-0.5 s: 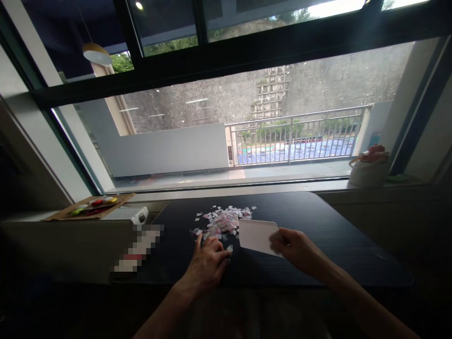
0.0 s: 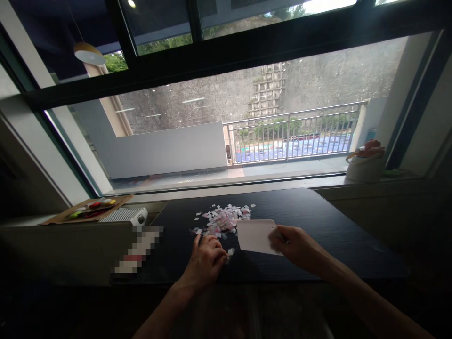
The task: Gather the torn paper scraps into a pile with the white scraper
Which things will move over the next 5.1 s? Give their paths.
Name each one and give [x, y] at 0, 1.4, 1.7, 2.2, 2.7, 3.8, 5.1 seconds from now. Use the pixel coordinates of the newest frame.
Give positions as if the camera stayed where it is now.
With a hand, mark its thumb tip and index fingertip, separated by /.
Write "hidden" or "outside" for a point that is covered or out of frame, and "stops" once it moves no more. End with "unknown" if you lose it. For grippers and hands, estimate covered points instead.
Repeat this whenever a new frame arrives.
white plastic scraper: [257, 236] [265, 230] [265, 229] [265, 229] [264, 229] [264, 229] [278, 236]
left hand: [223, 256]/[228, 259] [230, 235]/[230, 243] [229, 233]/[226, 243] [229, 233]/[226, 245] [231, 242]/[234, 244] [239, 229]/[235, 239] [207, 243]/[213, 240]
right hand: [273, 239]/[273, 246] [277, 234]/[274, 238] [277, 234]/[273, 237] [277, 234]/[274, 239] [277, 235]/[274, 238] [276, 234]/[274, 238] [290, 242]/[288, 246]

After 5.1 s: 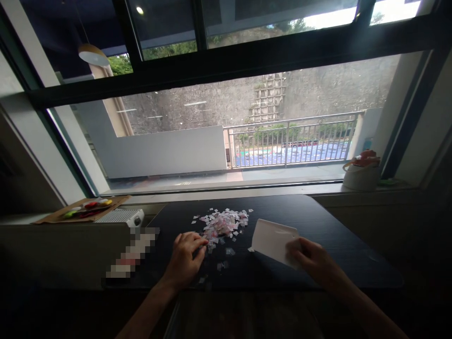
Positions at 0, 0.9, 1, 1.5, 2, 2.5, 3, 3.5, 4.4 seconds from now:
white plastic scraper: [275, 242] [300, 260] [299, 264] [256, 238] [242, 257] [246, 259] [244, 254] [233, 263] [235, 247]
left hand: [203, 247]/[209, 245] [183, 251]/[183, 245] [183, 251]/[184, 245] [183, 251]/[185, 243] [184, 250]/[187, 243] [183, 251]/[187, 243] [183, 250]/[187, 243] [183, 250]/[186, 243] [179, 293]/[188, 281]
right hand: [286, 249]/[284, 252] [315, 264]/[313, 264] [317, 268]/[313, 268] [264, 242]/[265, 244] [251, 259]/[252, 259] [256, 263]/[256, 264] [254, 258]/[253, 257] [244, 267]/[245, 268] [243, 252]/[245, 252]

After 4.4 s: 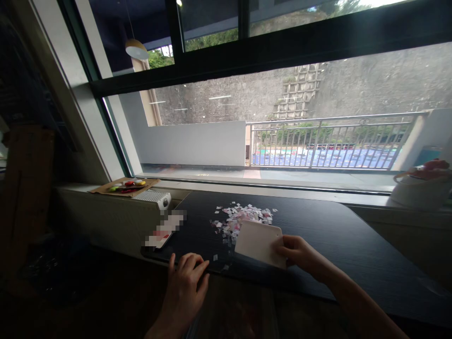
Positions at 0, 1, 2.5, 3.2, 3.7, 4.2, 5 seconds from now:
white plastic scraper: [260, 243] [254, 246] [249, 262] [268, 232] [282, 243] [276, 243] [275, 263]
left hand: [203, 273]/[211, 265] [199, 275]/[210, 265] [201, 276]/[211, 266] [214, 236]/[217, 229] stops
right hand: [269, 249]/[270, 250] [265, 250]/[268, 255] [264, 271]/[264, 277] [287, 234]/[282, 240] [298, 249]/[295, 254] [290, 251]/[286, 256] [291, 274]/[284, 275]

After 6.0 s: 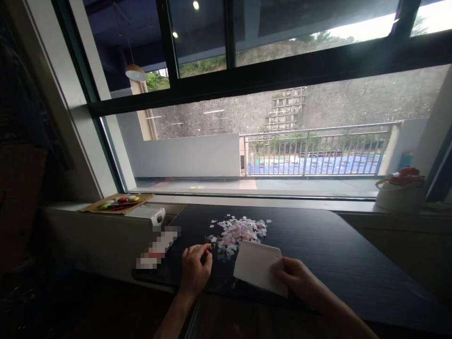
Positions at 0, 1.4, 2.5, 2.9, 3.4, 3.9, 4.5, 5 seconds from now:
white plastic scraper: [260, 267] [263, 250] [252, 269] [257, 272] [245, 241] [271, 254] [287, 256] [311, 260]
left hand: [208, 253]/[212, 247] [208, 253]/[212, 247] [208, 253]/[213, 248] [208, 253]/[212, 248] [208, 253]/[212, 247] [212, 256]/[216, 252] [212, 277]/[219, 272] [212, 276]/[219, 271]
right hand: [272, 271]/[269, 274] [271, 258]/[269, 261] [264, 273]/[261, 274] [268, 278]/[265, 278] [261, 244]/[256, 248] [288, 254]/[292, 266] [307, 260]/[308, 271] [328, 266]/[330, 277]

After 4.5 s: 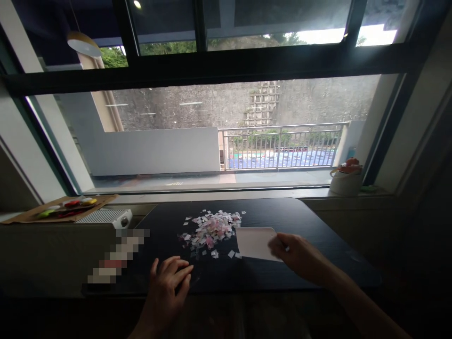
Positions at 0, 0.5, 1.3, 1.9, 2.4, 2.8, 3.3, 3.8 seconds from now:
white plastic scraper: [258, 243] [278, 244] [266, 252] [279, 253] [287, 269] [252, 238] [275, 250] [290, 249]
left hand: [185, 276]/[193, 269] [185, 275]/[193, 268] [233, 284]/[244, 266] [216, 280]/[225, 266] [209, 288]/[218, 263] [210, 290]/[220, 267] [241, 279]/[236, 260] [211, 292]/[219, 267]
right hand: [274, 244]/[275, 254] [291, 247]/[293, 256] [281, 257]/[280, 265] [294, 258]/[292, 258] [303, 275]/[299, 275] [265, 242]/[265, 247] [290, 254]/[289, 260] [306, 257]/[305, 260]

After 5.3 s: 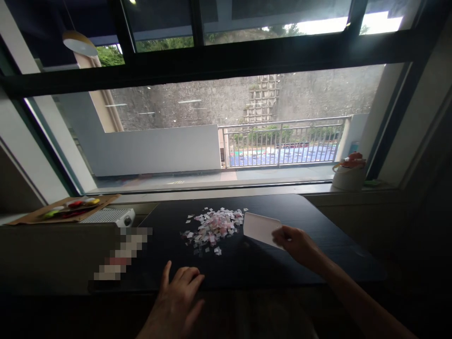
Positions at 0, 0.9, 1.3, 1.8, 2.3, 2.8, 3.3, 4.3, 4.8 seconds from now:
white plastic scraper: [263, 230] [250, 258] [236, 268] [248, 266] [247, 248] [253, 241] [253, 245] [273, 248] [277, 248]
left hand: [195, 299]/[205, 280] [190, 297]/[201, 278] [185, 296]/[197, 276] [184, 298]/[196, 279] [186, 299]/[198, 278] [195, 294]/[205, 277] [218, 278]/[225, 265] [213, 278]/[220, 263] [204, 286]/[211, 271]
right hand: [273, 237]/[273, 240] [262, 263]/[263, 266] [248, 270]/[246, 273] [262, 267]/[259, 269] [258, 256]/[255, 259] [266, 246]/[265, 251] [267, 247]/[267, 255] [286, 254]/[287, 261] [290, 254]/[292, 260]

